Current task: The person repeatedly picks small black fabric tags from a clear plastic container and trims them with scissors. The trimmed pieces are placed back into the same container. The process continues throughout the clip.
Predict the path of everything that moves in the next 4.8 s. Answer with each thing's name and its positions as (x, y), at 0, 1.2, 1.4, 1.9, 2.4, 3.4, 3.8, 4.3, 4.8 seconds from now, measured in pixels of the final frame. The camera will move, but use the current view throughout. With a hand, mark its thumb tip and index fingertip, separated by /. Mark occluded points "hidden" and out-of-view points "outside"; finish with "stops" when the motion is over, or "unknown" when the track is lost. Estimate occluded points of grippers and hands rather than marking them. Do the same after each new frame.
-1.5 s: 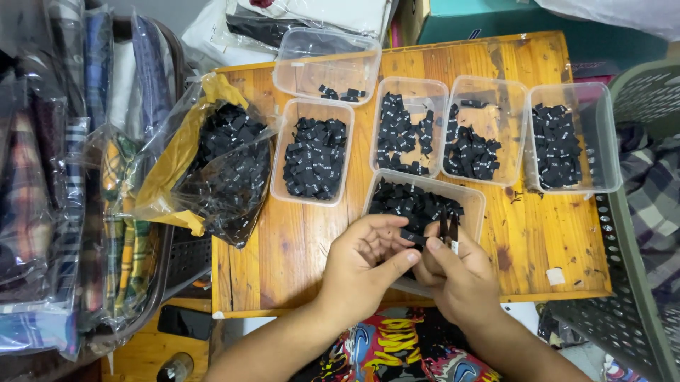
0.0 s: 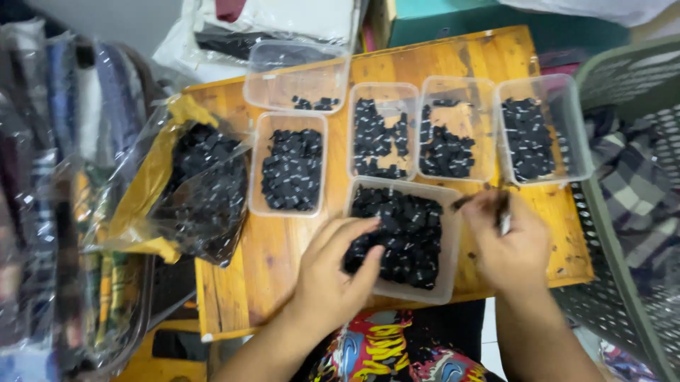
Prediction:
small black thread scissors: (503, 210) (510, 218) (517, 216) (511, 223) (501, 225) (461, 251) (468, 236) (460, 242) (454, 245)
small black fabric tag: hidden hidden hidden hidden hidden (423, 264) (422, 251) (414, 249) (417, 257)
left hand: (378, 246)/(379, 219) (389, 238)/(395, 233) (394, 246)/(394, 234) (412, 235)/(426, 220) (394, 234)/(397, 226) (408, 264)/(413, 263) (420, 271)/(421, 245) (414, 253)/(406, 251) (412, 260)/(415, 254)
right hand: (472, 205)/(475, 206) (481, 210)/(481, 210) (486, 210)/(485, 210) (480, 216)/(479, 214) (468, 220)/(470, 216) (438, 264)/(428, 257) (436, 242)/(432, 240) (440, 252)/(427, 234) (424, 256)/(424, 255)

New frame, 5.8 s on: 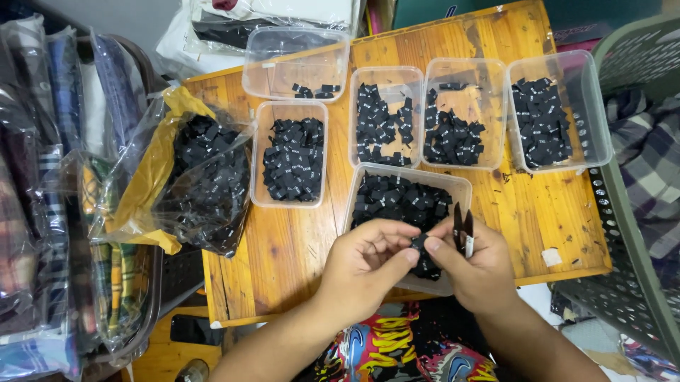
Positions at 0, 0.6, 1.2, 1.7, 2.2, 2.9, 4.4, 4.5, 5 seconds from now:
small black thread scissors: (463, 233) (448, 243) (429, 250) (422, 251) (420, 249) (416, 251) (453, 251) (454, 251) (512, 153)
left hand: (415, 253)/(419, 234) (410, 248)/(408, 244) (407, 245)/(413, 238) (402, 245)/(408, 241) (398, 242)/(404, 239) (402, 245)/(404, 245) (415, 251)/(428, 238) (415, 254)/(423, 227) (384, 226)/(391, 212)
right hand: (427, 241)/(427, 242) (460, 248)/(426, 247) (439, 266)/(416, 252) (426, 265)/(412, 263) (424, 263)/(412, 259) (422, 262)/(411, 263) (426, 254)/(425, 245) (426, 250)/(424, 253) (496, 147)/(498, 140)

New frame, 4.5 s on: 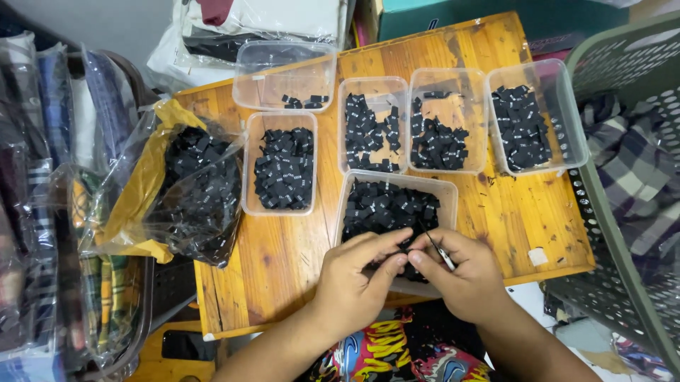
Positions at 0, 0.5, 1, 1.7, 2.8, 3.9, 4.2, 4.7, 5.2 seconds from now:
small black thread scissors: (441, 253) (493, 157) (487, 185) (472, 225) (450, 239) (426, 243) (418, 245) stops
left hand: (403, 256)/(409, 230) (373, 231)/(379, 216) (373, 229)/(387, 216) (394, 235)/(392, 231) (395, 248)/(409, 230) (396, 234)/(397, 230) (397, 235)/(401, 233) (397, 236)/(398, 236) (397, 237)/(397, 237)
right hand: (414, 253)/(413, 256) (478, 152)/(480, 145) (459, 172)/(465, 164) (438, 222)/(439, 209) (419, 245)/(420, 243) (436, 249)/(415, 261) (426, 251)/(401, 269) (425, 251)/(405, 270) (423, 250)/(409, 268)

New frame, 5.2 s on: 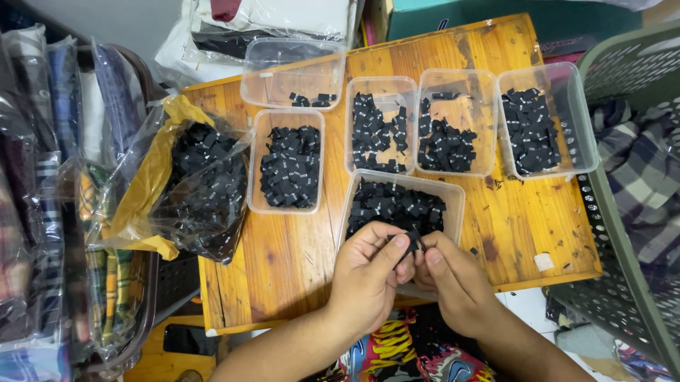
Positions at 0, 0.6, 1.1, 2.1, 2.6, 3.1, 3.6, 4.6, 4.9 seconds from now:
small black thread scissors: (421, 245) (465, 242) (572, 163) (458, 240) (453, 237) (453, 235) (453, 234) (424, 247) (424, 247)
small black fabric tag: (412, 240) (430, 252) hidden hidden hidden hidden hidden hidden hidden
small black fabric tag: hidden hidden hidden (415, 256) (414, 243) stops
left hand: (404, 239)/(404, 239) (424, 259)/(423, 250) (417, 259)/(409, 246) (395, 251)/(409, 244) (414, 252)/(412, 239) (411, 249)/(412, 237) (408, 244)/(414, 233) (409, 243)/(412, 243) (409, 242)/(411, 242)
right hand: (431, 254)/(416, 272) (437, 247)/(437, 248) (554, 161)/(555, 160) (424, 252)/(427, 253) (426, 241)/(419, 239) (426, 245)/(423, 241) (449, 245)/(428, 231) (438, 254)/(422, 276) (437, 252)/(422, 274)

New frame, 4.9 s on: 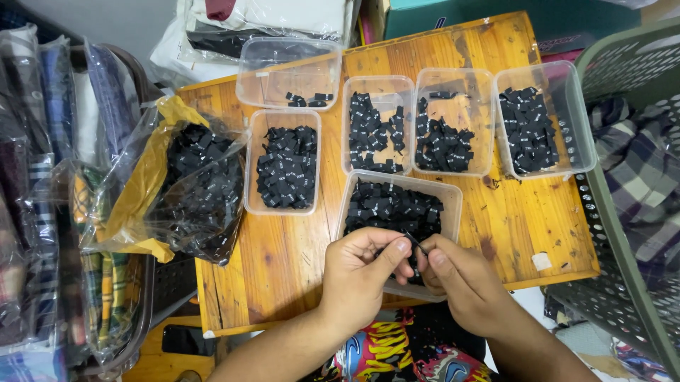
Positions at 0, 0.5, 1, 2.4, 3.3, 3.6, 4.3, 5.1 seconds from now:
small black thread scissors: (421, 248) (420, 246) (447, 247) (463, 250) (452, 237) (438, 243) (408, 252) (404, 251)
left hand: (405, 243)/(408, 243) (405, 242)/(408, 243) (418, 254)/(415, 247) (392, 249)/(400, 208) (410, 253)/(412, 234) (396, 243)/(398, 242) (394, 243)/(396, 252) (392, 242)/(395, 249)
right hand: (434, 253)/(418, 275) (433, 253)/(418, 275) (430, 251)/(423, 246) (428, 255)/(423, 229) (420, 241)/(419, 241) (449, 243)/(415, 251) (419, 257)/(402, 276) (414, 258)/(400, 278)

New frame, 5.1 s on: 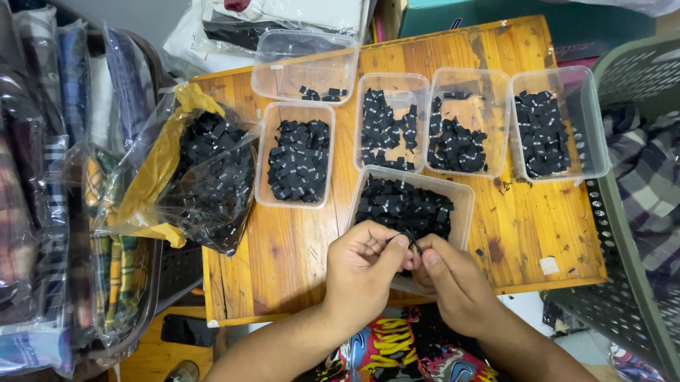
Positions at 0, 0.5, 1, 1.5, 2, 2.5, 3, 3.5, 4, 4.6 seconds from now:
small black thread scissors: (416, 247) (416, 247) (414, 246) (416, 249) (415, 249) (459, 247) (465, 229) (524, 173) (529, 173) (531, 179)
small black fabric tag: (409, 239) (410, 238) (408, 240) (409, 241) (409, 242) (424, 255) (427, 247) (484, 165) (489, 158) hidden
left hand: (406, 238)/(408, 245) (405, 238)/(407, 245) (403, 239)/(403, 246) (404, 240)/(404, 249) (404, 241)/(405, 250) (420, 258)/(421, 256) (424, 268)/(422, 253) (402, 241)/(408, 229) (402, 250)/(408, 225) (384, 251)/(402, 239)
right hand: (427, 255)/(411, 274) (425, 255)/(414, 275) (424, 255)/(417, 279) (428, 254)/(416, 278) (425, 254)/(418, 279) (432, 256)/(427, 249) (442, 241)/(441, 252) (495, 167)/(500, 165) (503, 163)/(501, 168) (507, 166)/(504, 163)

